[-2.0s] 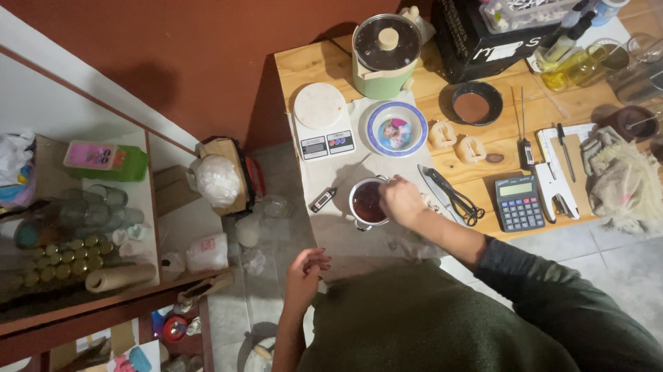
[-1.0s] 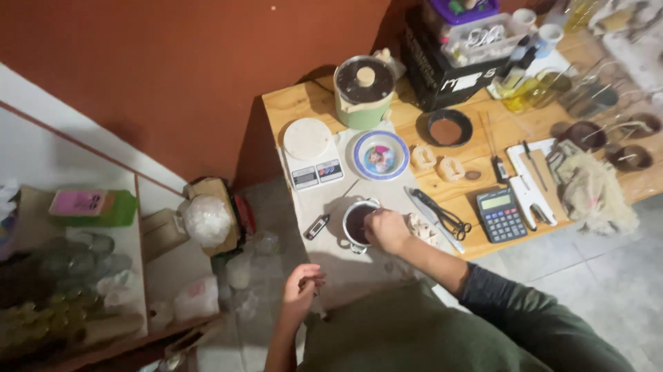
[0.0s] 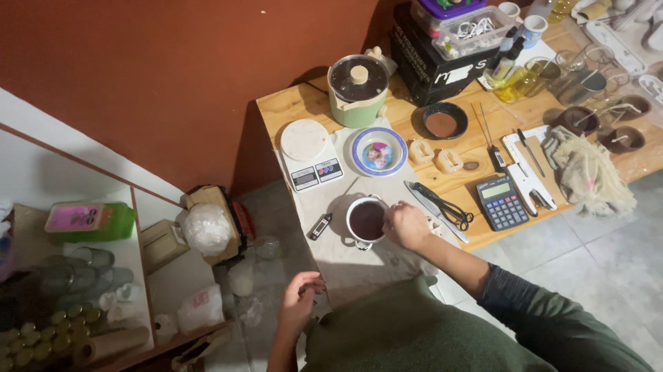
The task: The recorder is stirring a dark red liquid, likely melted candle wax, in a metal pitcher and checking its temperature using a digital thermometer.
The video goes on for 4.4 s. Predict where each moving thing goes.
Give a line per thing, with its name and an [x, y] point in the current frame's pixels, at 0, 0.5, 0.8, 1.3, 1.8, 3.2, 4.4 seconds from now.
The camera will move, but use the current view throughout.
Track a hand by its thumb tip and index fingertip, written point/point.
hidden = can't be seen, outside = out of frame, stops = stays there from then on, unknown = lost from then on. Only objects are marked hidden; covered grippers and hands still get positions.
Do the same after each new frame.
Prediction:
blue-rimmed plastic bowl with cartoon print: [378, 152] [378, 152] [378, 152] [378, 152] [378, 152] [378, 152] [398, 148]
thin wooden stirring stick: [385, 210] [385, 211] [379, 225] [386, 210] [374, 218] [388, 203] hidden
left hand: [312, 288]/[318, 276] [311, 294]/[316, 282] [309, 294]/[315, 282] [311, 297]/[316, 283] [311, 294]/[317, 281] [333, 290]/[337, 279] [369, 192]/[362, 182]
right hand: [389, 222]/[390, 220] [390, 218]/[391, 218] [383, 231]/[380, 226] [391, 219]/[390, 215] [378, 227]/[375, 222] [391, 225]/[392, 223] [398, 230]/[397, 225]

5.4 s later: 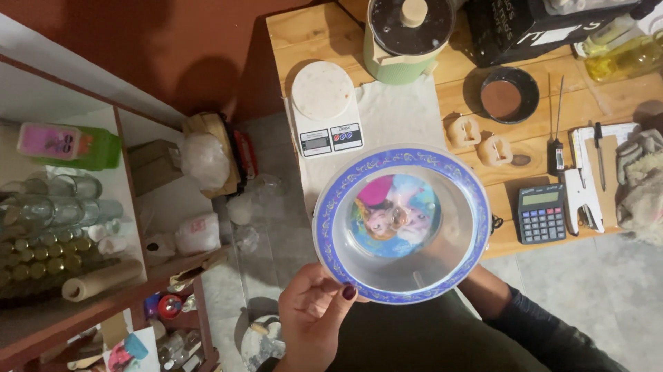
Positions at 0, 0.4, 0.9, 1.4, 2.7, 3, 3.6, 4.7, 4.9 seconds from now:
blue-rimmed plastic bowl with cartoon print: [401, 224] [392, 222] [388, 224] [385, 228] [401, 126] [407, 113] stops
left hand: [350, 289]/[346, 269] [343, 285]/[342, 268] [339, 284]/[338, 267] [339, 290]/[336, 274] [366, 146]/[365, 141] [380, 134]/[375, 128] [311, 219]/[313, 208] [290, 261]/[293, 252] [292, 258]/[295, 249]
right hand: [406, 225]/[402, 208] [423, 229]/[417, 215] [415, 220]/[405, 208] [416, 209]/[402, 201] [396, 228]/[394, 222] [402, 231]/[400, 223] [406, 224]/[407, 217] [384, 216]/[379, 211] [404, 206]/[401, 203]

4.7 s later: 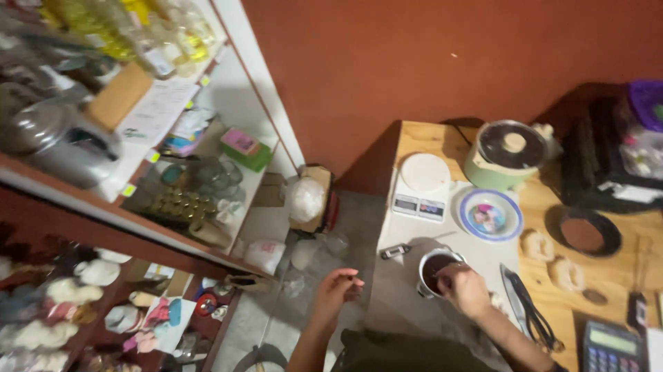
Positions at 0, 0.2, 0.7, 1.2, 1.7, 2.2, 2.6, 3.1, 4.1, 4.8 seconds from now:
left hand: [349, 278]/[354, 272] [352, 276]/[357, 270] [352, 282]/[358, 276] [353, 286]/[359, 282] [354, 288]/[361, 283] [357, 289]/[364, 285] [359, 292]/[366, 287] stops
right hand: [443, 278]/[441, 272] [465, 277]/[464, 274] [466, 285]/[463, 279] [455, 287]/[457, 283] [453, 287]/[454, 284] [450, 290]/[452, 286] [444, 274]/[440, 270] [446, 271]/[442, 265] [444, 268]/[442, 264] [464, 270]/[466, 268]

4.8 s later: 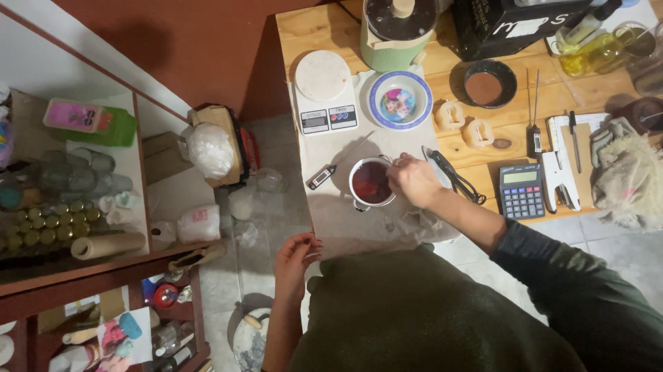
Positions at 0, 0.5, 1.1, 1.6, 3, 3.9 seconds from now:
thin wooden stirring stick: [388, 167] [384, 185] [394, 173] hidden hidden hidden
right hand: [394, 180]/[395, 177] [390, 191]/[387, 187] [395, 193]/[391, 191] [387, 195]/[385, 191] [370, 185]/[367, 183] [382, 171]/[383, 168]

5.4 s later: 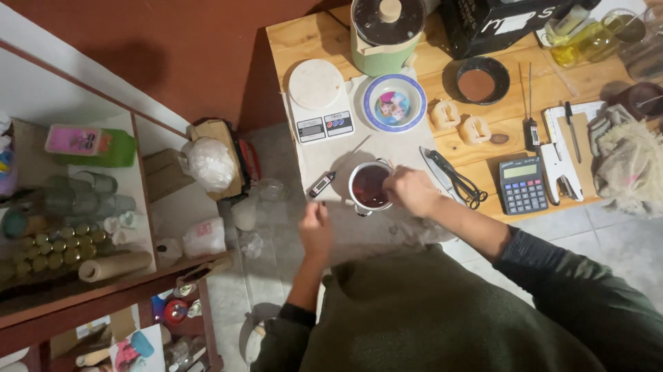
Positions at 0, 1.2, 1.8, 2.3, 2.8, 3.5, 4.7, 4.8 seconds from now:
black digital probe thermometer: [322, 184] [332, 218] [334, 218] [333, 218] [344, 215] [366, 211] [381, 209] [382, 208]
left hand: [323, 206]/[321, 207] [327, 228]/[316, 215] [329, 227]/[319, 213] [329, 227]/[318, 214] [342, 225]/[330, 212] [369, 220]/[360, 208] unknown
right hand: [392, 193]/[390, 192] [394, 194]/[392, 190] [401, 188]/[397, 184] [403, 186]/[400, 179] [402, 188]/[396, 182] [378, 200]/[371, 191] [390, 199]/[381, 191] [389, 199]/[382, 191]

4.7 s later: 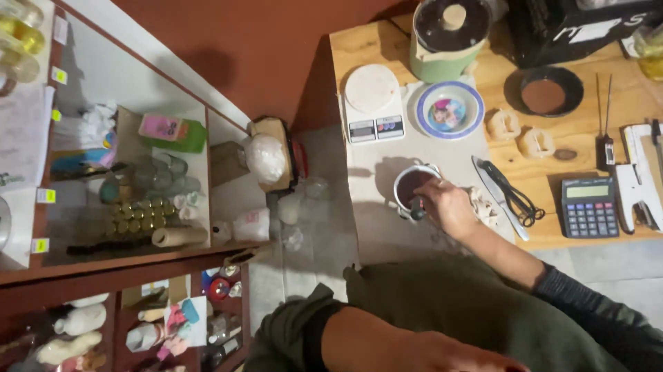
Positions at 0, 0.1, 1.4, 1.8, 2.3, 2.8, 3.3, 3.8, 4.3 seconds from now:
black digital probe thermometer: [416, 210] [417, 208] [410, 199] [376, 175] [378, 161] [387, 152] [387, 146] [393, 142] [399, 137]
thin wooden stirring stick: hidden hidden hidden [435, 177] [433, 191] [439, 174] [424, 180] [425, 185] [427, 189]
right hand: [427, 201]/[419, 192] [425, 201]/[419, 192] [422, 192]/[417, 185] [440, 191]/[434, 184] [433, 203]/[427, 198] [438, 183]/[440, 182] [427, 183]/[425, 181] [429, 192]/[431, 194] [436, 194]/[432, 189]

